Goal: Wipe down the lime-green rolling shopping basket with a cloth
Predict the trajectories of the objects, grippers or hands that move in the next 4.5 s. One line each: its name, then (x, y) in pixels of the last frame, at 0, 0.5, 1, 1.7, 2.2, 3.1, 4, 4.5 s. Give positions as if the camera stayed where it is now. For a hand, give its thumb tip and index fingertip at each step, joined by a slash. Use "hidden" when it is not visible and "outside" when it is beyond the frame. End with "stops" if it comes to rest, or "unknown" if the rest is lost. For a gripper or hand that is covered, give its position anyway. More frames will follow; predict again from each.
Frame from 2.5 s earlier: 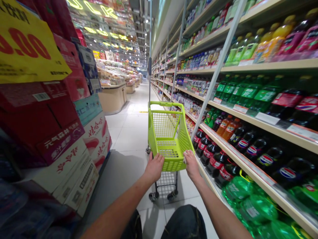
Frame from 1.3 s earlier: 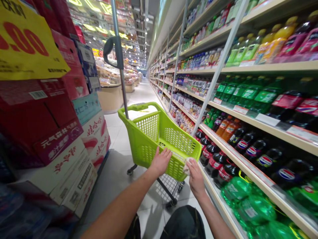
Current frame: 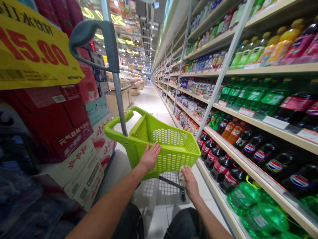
small white cloth: (182, 173) (166, 158) (153, 160) (139, 151) (165, 161) (162, 149) (138, 140) (161, 144)
left hand: (152, 159)/(160, 147) (139, 162)/(147, 152) (122, 169)/(132, 156) (119, 165)/(125, 150) (141, 156)/(147, 144) (142, 152)/(148, 141) (122, 143)/(124, 130) (134, 146)/(138, 133)
right hand: (187, 172)/(180, 164) (168, 166)/(163, 161) (155, 166)/(149, 163) (139, 162)/(134, 157) (166, 167)/(161, 163) (166, 153)/(161, 147) (141, 144)/(136, 139) (162, 148)/(157, 142)

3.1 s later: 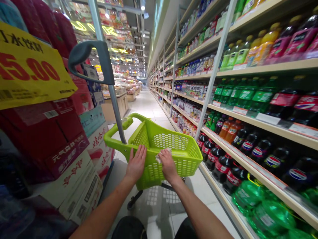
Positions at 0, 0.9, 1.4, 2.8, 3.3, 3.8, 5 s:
small white cloth: (162, 156) (137, 149) (161, 151) (195, 155) (190, 157) (188, 153) (197, 156)
left hand: (142, 160)/(147, 149) (120, 154)/(122, 140) (133, 156)/(136, 142) (146, 166)/(151, 150) (145, 166)/(151, 151) (146, 166)/(151, 150) (149, 164)/(153, 150)
right hand: (167, 160)/(160, 154) (140, 153)/(135, 148) (162, 155)/(156, 149) (198, 160)/(192, 154) (193, 163)/(187, 159) (190, 159)/(185, 156) (196, 162)/(190, 154)

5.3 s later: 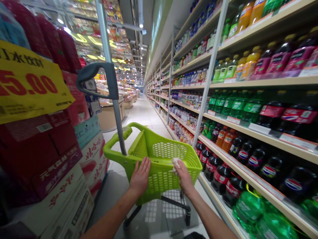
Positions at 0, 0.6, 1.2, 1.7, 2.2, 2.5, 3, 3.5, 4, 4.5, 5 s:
small white cloth: (176, 165) (174, 165) (164, 163) (154, 163) (180, 166) (172, 165) (182, 166) (174, 166) (168, 165) (161, 164) (128, 163)
left hand: (147, 177)/(150, 161) (141, 173)/(145, 158) (122, 165)/(121, 151) (120, 170)/(123, 153) (142, 172)/(145, 159) (141, 174)/(144, 159) (141, 174)/(144, 158) (141, 176)/(144, 159) (143, 177)/(145, 160) (129, 171)/(132, 155) (115, 170)/(119, 152)
right hand: (182, 174)/(175, 165) (178, 173)/(171, 163) (166, 168)/(160, 159) (158, 168)/(152, 160) (183, 173)/(176, 164) (177, 173)/(169, 166) (188, 174)/(182, 166) (180, 173)/(173, 165) (174, 172)/(167, 164) (164, 171)/(158, 162) (128, 177)/(122, 172)

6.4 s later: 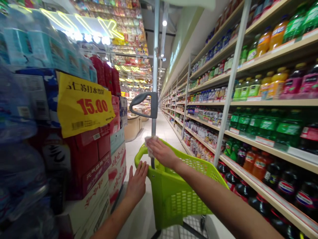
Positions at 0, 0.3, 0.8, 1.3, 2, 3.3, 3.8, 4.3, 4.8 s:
small white cloth: (150, 144) (151, 121) (152, 134) (151, 145) (152, 158) (177, 175) (170, 172) (187, 177) (197, 179)
left hand: (141, 181)/(148, 165) (141, 182)/(148, 165) (142, 181)/(148, 165) (142, 182)/(148, 165) (143, 182)/(149, 165) (162, 183)/(167, 172) (159, 184)/(162, 171) (164, 186)/(167, 172) (163, 188)/(166, 172)
right hand: (153, 153)/(147, 147) (154, 136)/(149, 131) (154, 146)/(148, 140) (151, 155)/(145, 149) (155, 167)/(149, 161) (181, 180)/(175, 176) (175, 182)/(169, 174) (192, 190)/(184, 181) (205, 191)/(196, 182)

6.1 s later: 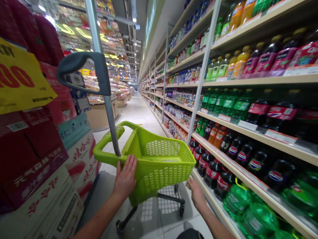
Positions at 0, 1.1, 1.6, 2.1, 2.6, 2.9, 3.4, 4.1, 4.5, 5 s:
lime-green rolling shopping basket: (147, 161) (146, 162) (148, 162) (149, 164) (151, 162) (153, 162) (156, 160) (157, 156) (150, 156) (143, 158)
small white cloth: (188, 184) (155, 164) (135, 178) (127, 184) (118, 144) (121, 125) (133, 134) (148, 157) (137, 174) (166, 159)
left hand: (134, 175)/(137, 158) (134, 177)/(139, 160) (106, 171)/(109, 153) (110, 173)/(114, 154) (114, 174)/(121, 156) (117, 173)/(125, 156) (131, 173)/(137, 158) (146, 164)/(145, 156) (139, 166)/(140, 154) (156, 170)/(150, 152)
right hand: (193, 182)/(187, 176) (161, 178)/(153, 172) (140, 182)/(131, 179) (128, 186)/(122, 184) (115, 151)/(110, 148) (125, 138)/(116, 134) (138, 143)/(129, 140) (156, 168)/(147, 156) (153, 182)/(141, 171) (173, 172)/(165, 159)

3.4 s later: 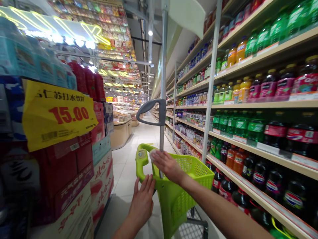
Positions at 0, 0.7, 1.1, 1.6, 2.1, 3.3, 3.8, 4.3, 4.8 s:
lime-green rolling shopping basket: (173, 183) (174, 178) (167, 177) (161, 180) stops
small white cloth: (154, 155) (166, 178) (158, 195) (183, 182) (178, 178) (164, 176) (149, 177) (143, 176) (132, 171)
left hand: (150, 195)/(155, 180) (164, 186)/(163, 178) (157, 188)/(158, 175) (173, 193)/(167, 174) (160, 186)/(156, 171) (163, 179)/(164, 167) (147, 181)/(150, 170) (142, 180)/(144, 169) (135, 176)/(138, 167)
right hand: (158, 164)/(150, 161) (174, 192)/(165, 177) (172, 205)/(162, 192) (191, 197)/(182, 181) (185, 192)/(176, 180) (170, 189)/(169, 171) (185, 187)/(183, 175) (187, 188)/(184, 176) (185, 190)/(181, 178)

